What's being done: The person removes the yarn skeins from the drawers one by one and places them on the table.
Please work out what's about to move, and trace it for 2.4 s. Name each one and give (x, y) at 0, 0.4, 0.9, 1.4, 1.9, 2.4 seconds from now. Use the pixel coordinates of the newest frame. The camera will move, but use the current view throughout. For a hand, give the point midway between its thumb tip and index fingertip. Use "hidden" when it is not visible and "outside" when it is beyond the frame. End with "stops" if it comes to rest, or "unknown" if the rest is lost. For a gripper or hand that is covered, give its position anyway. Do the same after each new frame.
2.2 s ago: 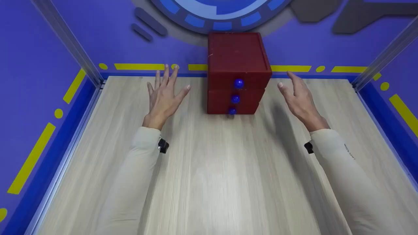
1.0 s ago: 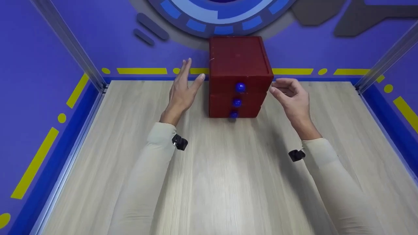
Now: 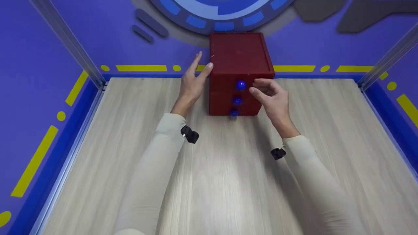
right hand: (255, 88) (249, 90) (245, 89) stops

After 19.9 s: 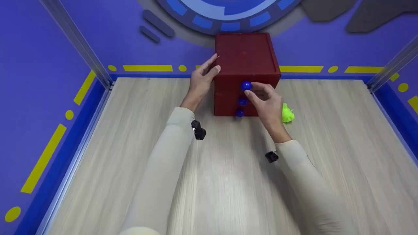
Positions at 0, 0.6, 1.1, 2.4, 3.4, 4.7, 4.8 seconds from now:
red middle drawer with blue knob: (242, 101) (242, 101) (242, 101) (243, 100) (244, 107) (245, 116) (245, 116)
right hand: (250, 91) (252, 98) (251, 103) (245, 105) (247, 114) (248, 123) (248, 123)

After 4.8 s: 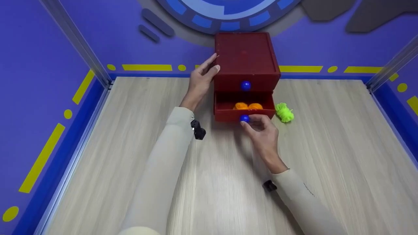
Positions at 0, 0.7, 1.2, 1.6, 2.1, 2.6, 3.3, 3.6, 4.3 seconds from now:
right hand: (247, 123) (252, 122) (263, 107) (259, 103) (256, 105) (255, 108) (255, 112) stops

